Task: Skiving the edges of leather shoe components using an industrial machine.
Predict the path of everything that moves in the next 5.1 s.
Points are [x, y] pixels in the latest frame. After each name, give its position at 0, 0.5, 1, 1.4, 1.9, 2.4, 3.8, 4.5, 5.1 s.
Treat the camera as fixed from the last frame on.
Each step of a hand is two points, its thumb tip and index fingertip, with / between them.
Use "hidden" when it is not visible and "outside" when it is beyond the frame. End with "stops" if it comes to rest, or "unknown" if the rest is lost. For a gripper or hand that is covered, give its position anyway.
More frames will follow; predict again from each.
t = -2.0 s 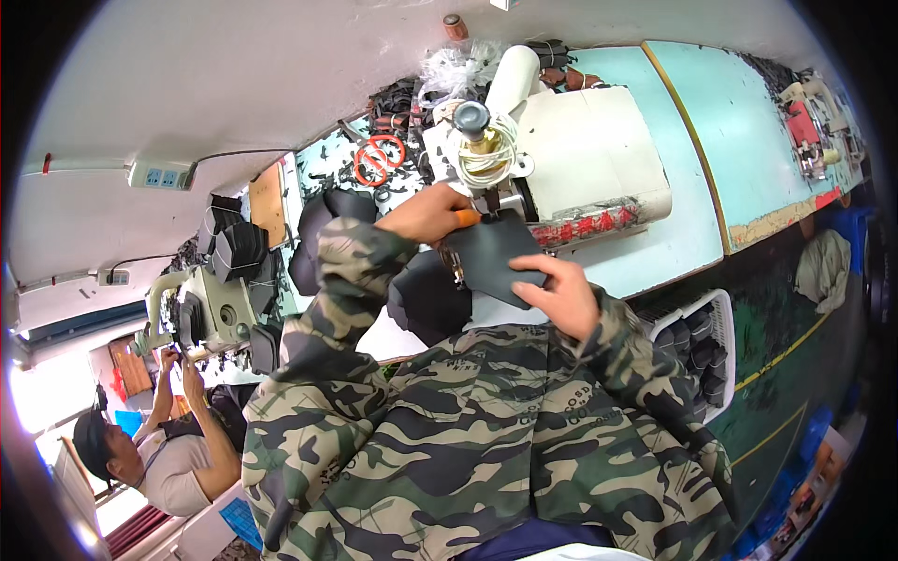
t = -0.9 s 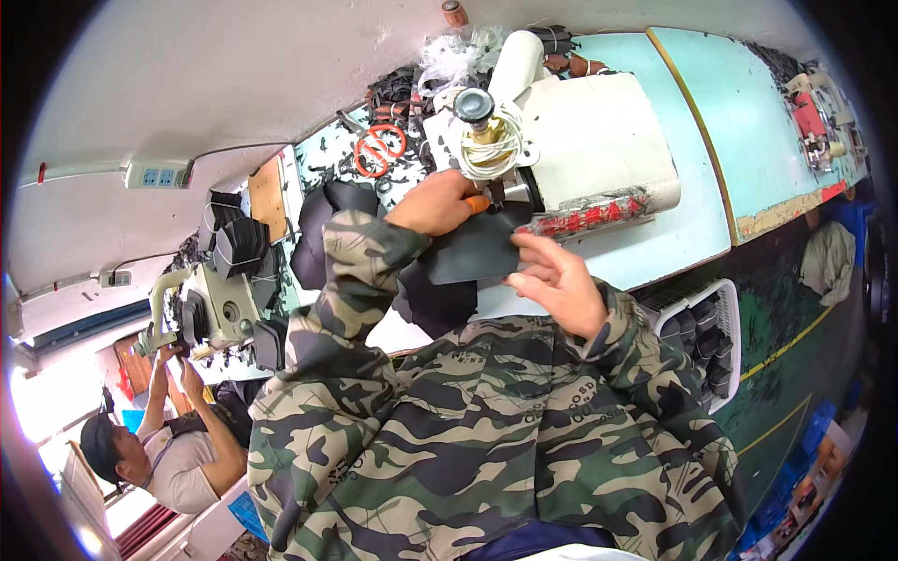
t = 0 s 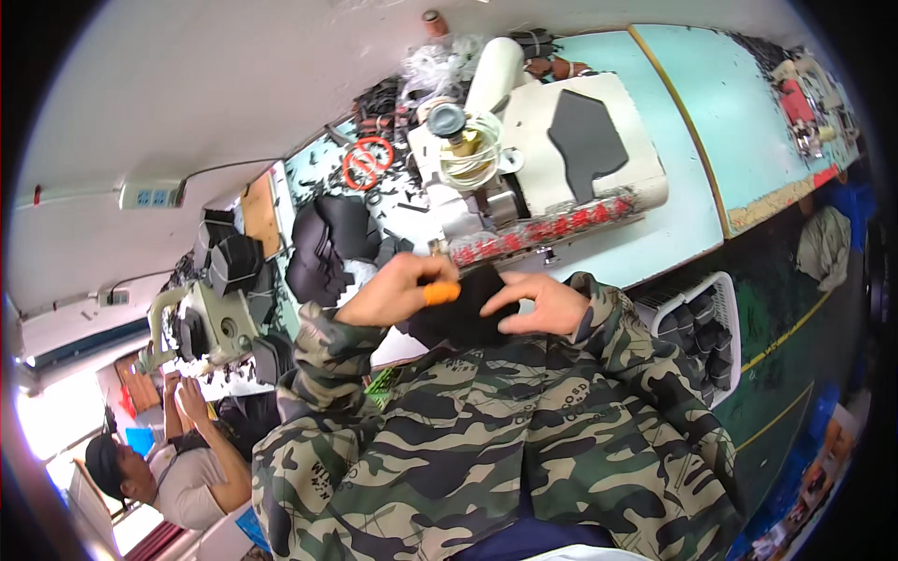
black leather shoe piece: [463, 307] [500, 250] [496, 276] [444, 283] [518, 225] [587, 134] [587, 134] [587, 134] hidden
black leather shoe piece: hidden [430, 306] [430, 306] [430, 306] [430, 306] [437, 303] [461, 289] [556, 166] [591, 138]
left hand: [452, 290]/[449, 284] [468, 215]/[463, 208] [467, 260]/[482, 261] [439, 242]/[433, 249] [432, 214]/[434, 214] [420, 311]/[412, 306] [447, 254]/[445, 260] [416, 222]/[411, 210] [412, 277]/[403, 272]
right hand: [506, 324]/[489, 310] [528, 270]/[519, 247] [532, 305]/[521, 279] [480, 308]/[467, 280] [548, 240]/[542, 225] [518, 313]/[501, 294] [500, 290]/[486, 274] [568, 202]/[564, 188] [517, 318]/[499, 311]

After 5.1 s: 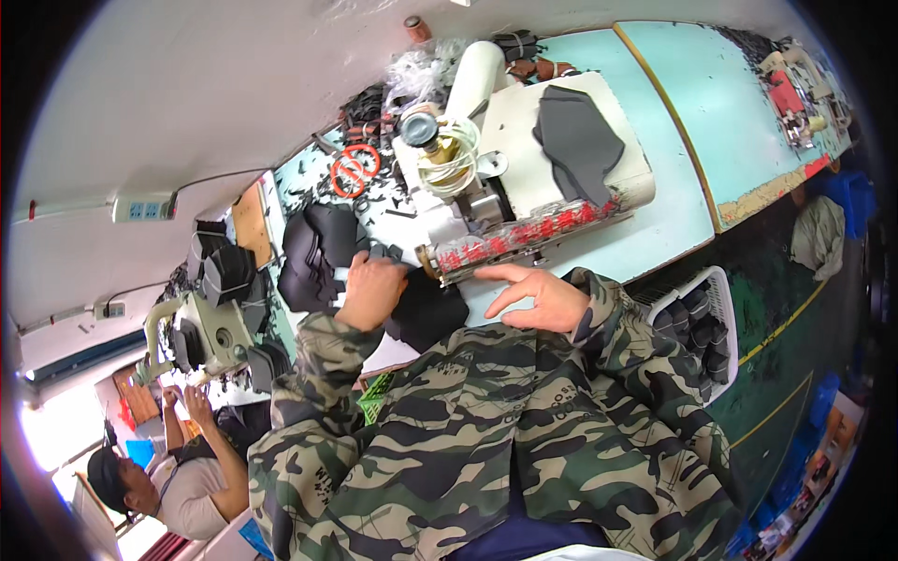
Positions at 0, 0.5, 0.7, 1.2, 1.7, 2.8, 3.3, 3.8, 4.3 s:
black leather shoe piece: [425, 310] [462, 270] [484, 261] [491, 273] [440, 282] [592, 134] stops
black leather shoe piece: hidden [423, 312] [423, 312] [423, 312] [423, 312] [423, 312] [460, 269] [500, 218] [528, 246]
left hand: [407, 283]/[398, 278] [433, 241]/[430, 246] [458, 218]/[461, 196] [458, 258]/[480, 274] [439, 238]/[438, 239] [406, 299]/[398, 294] [426, 250]/[421, 263] [452, 224]/[443, 222] [466, 271]/[486, 283]
right hand: [510, 322]/[493, 315] [491, 276]/[482, 252] [511, 295]/[503, 272] [528, 304]/[512, 278] [485, 296]/[473, 269] [504, 321]/[485, 315] [487, 274]/[477, 254] [522, 183]/[511, 174] [558, 250]/[546, 229]

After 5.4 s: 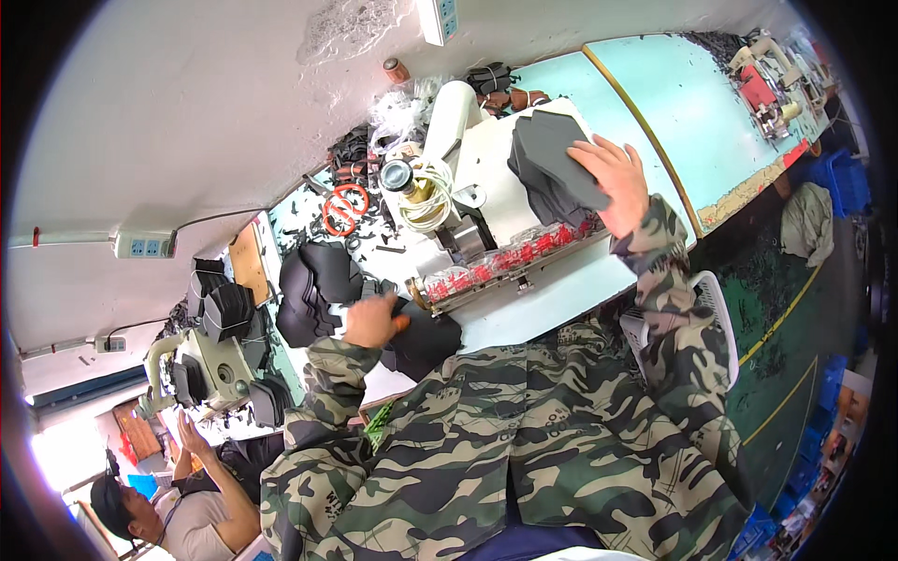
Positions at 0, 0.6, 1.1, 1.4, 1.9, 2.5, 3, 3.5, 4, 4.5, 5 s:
black leather shoe piece: [424, 341] [424, 341] [458, 335] [448, 296] [491, 230] [443, 312] [475, 271] [562, 160] stops
black leather shoe piece: hidden hidden hidden [418, 340] [418, 340] [418, 340] [418, 340] [418, 340] [452, 300] [479, 255] [439, 324]
left hand: [403, 318]/[393, 303] [396, 334]/[391, 327] [422, 318]/[421, 321] [418, 274]/[413, 288] [447, 252]/[440, 253] [427, 284]/[423, 289] [442, 253]/[434, 251] [408, 328]/[395, 314] [423, 289]/[422, 301] [442, 258]/[443, 245] [433, 295]/[435, 306]
right hand: [590, 178]/[578, 157] [521, 306]/[516, 304] [489, 325]/[488, 316] [473, 293]/[466, 274] [521, 211]/[507, 200] [472, 319]/[458, 301] [508, 280]/[505, 259] [598, 206]/[586, 179] [480, 301]/[468, 282] [501, 247]/[488, 236] [479, 323]/[465, 301]

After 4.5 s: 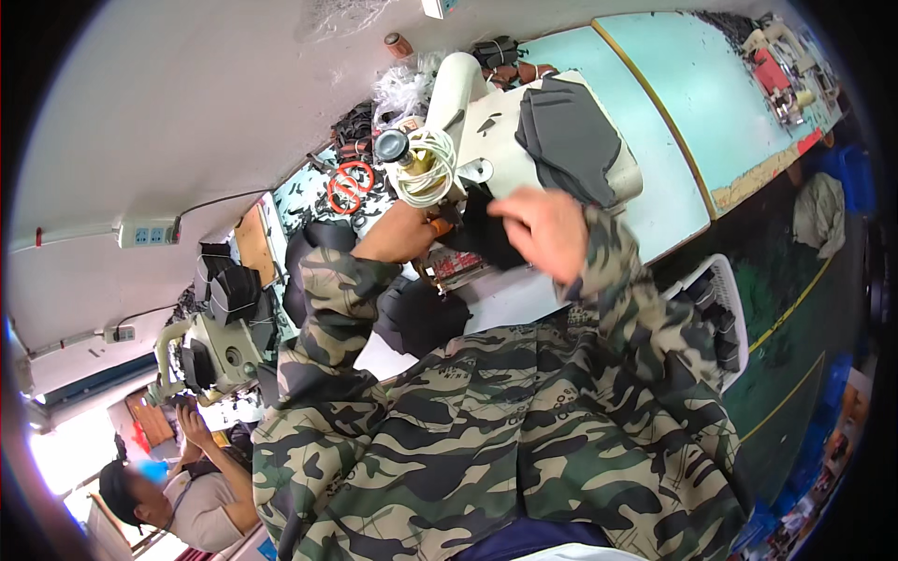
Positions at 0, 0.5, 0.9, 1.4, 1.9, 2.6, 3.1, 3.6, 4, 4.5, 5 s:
black leather shoe piece: [488, 229] [445, 300] [451, 262] [578, 133] [569, 129] [569, 129] [569, 129] [569, 129] [569, 129] hidden hidden
black leather shoe piece: [424, 317] [424, 317] [424, 317] [424, 317] [466, 309] [493, 241] [503, 212] [443, 302] [474, 253] [581, 131] [584, 132]
black leather shoe piece: hidden hidden hidden hidden hidden [425, 317] [425, 317] [425, 317] [425, 317] [425, 317] [465, 311]
left hand: [451, 232]/[452, 218] [440, 270]/[443, 281] [452, 221]/[449, 213] [415, 303]/[400, 288] [452, 299]/[449, 302] [447, 233]/[444, 218] [449, 223]/[435, 226] [434, 266]/[433, 270] [453, 220]/[455, 207] [414, 299]/[401, 286] [433, 302]/[433, 303]
right hand: [512, 221]/[499, 210] [488, 300]/[474, 277] [497, 280]/[495, 248] [625, 160]/[602, 129] [500, 314]/[481, 299] [507, 216]/[496, 204] [507, 187]/[493, 164] [475, 303]/[464, 288] [508, 258]/[507, 232] [627, 172]/[604, 146] [501, 321]/[482, 307]

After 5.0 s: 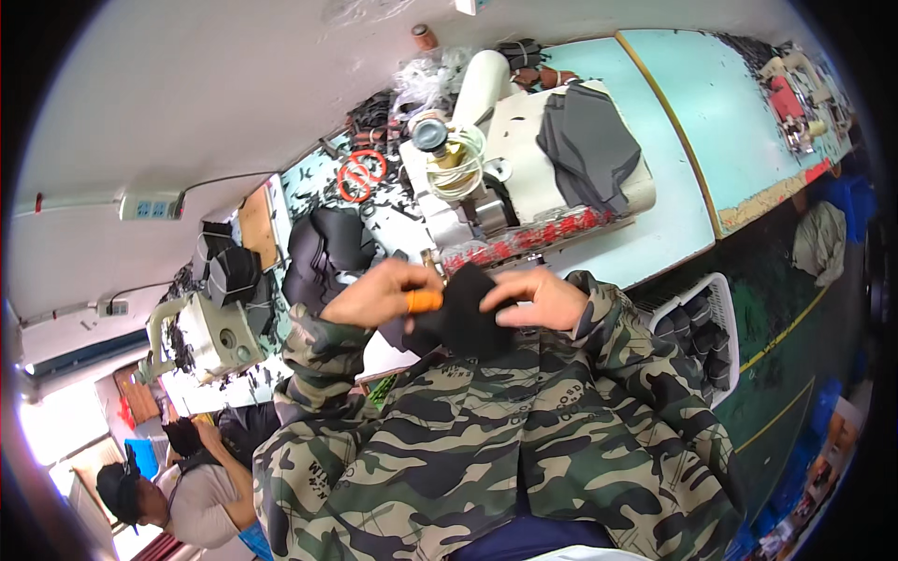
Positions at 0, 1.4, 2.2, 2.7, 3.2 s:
black leather shoe piece: [469, 311] [453, 286] [461, 299] [440, 286] [509, 242]
left hand: [437, 301]/[437, 303] [434, 263]/[426, 266] [435, 281]/[438, 270] [434, 250]/[432, 253] [460, 221]/[463, 233]
right hand: [504, 323]/[485, 309] [485, 285]/[474, 265] [495, 305]/[487, 299] [475, 286]/[466, 273] [521, 262]/[515, 257]

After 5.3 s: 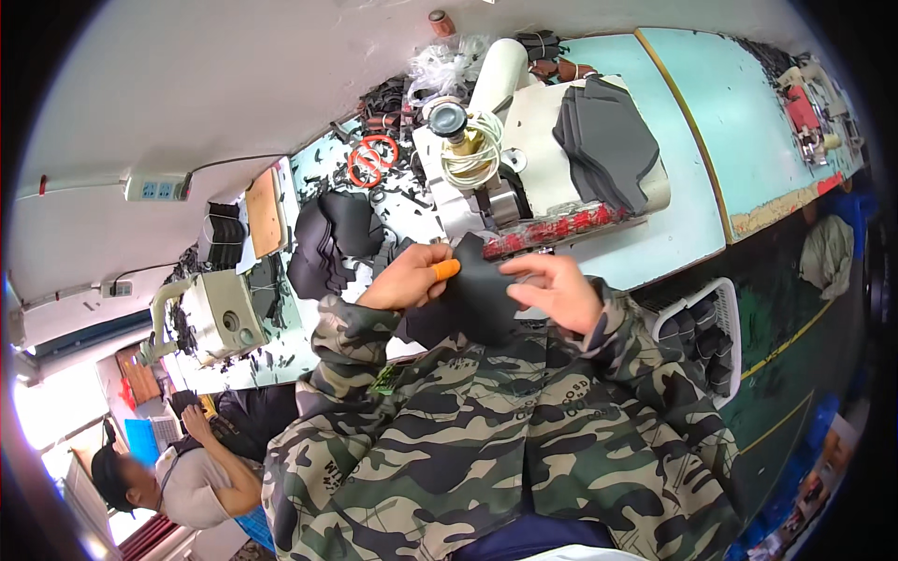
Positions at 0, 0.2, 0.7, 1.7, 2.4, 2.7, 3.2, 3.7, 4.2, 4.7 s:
black leather shoe piece: [480, 292] [462, 281] [512, 233] [616, 132] [616, 132] [616, 132] [616, 132] hidden hidden hidden
black leather shoe piece: hidden hidden [435, 302] [475, 271] [541, 198] [479, 300] [478, 250] [616, 138] stops
black leather shoe piece: hidden hidden hidden [431, 311] [431, 311] [431, 311] [431, 311] [431, 311] [483, 289] [503, 244]
left hand: [458, 263]/[460, 274] [450, 246]/[444, 246] [470, 213]/[470, 205] [449, 251]/[448, 259] [477, 225]/[464, 233] [459, 258]/[459, 273] [468, 208]/[464, 201] [417, 291]/[405, 278] [463, 271]/[459, 276] [467, 211]/[464, 207]
right hand: [509, 299]/[498, 279] [491, 282]/[479, 265] [533, 248]/[531, 228] [504, 275]/[492, 254] [570, 194]/[560, 182] [518, 292]/[505, 269] [519, 263]/[520, 232] [656, 161]/[641, 131] [510, 302]/[493, 285] [525, 263]/[515, 240]

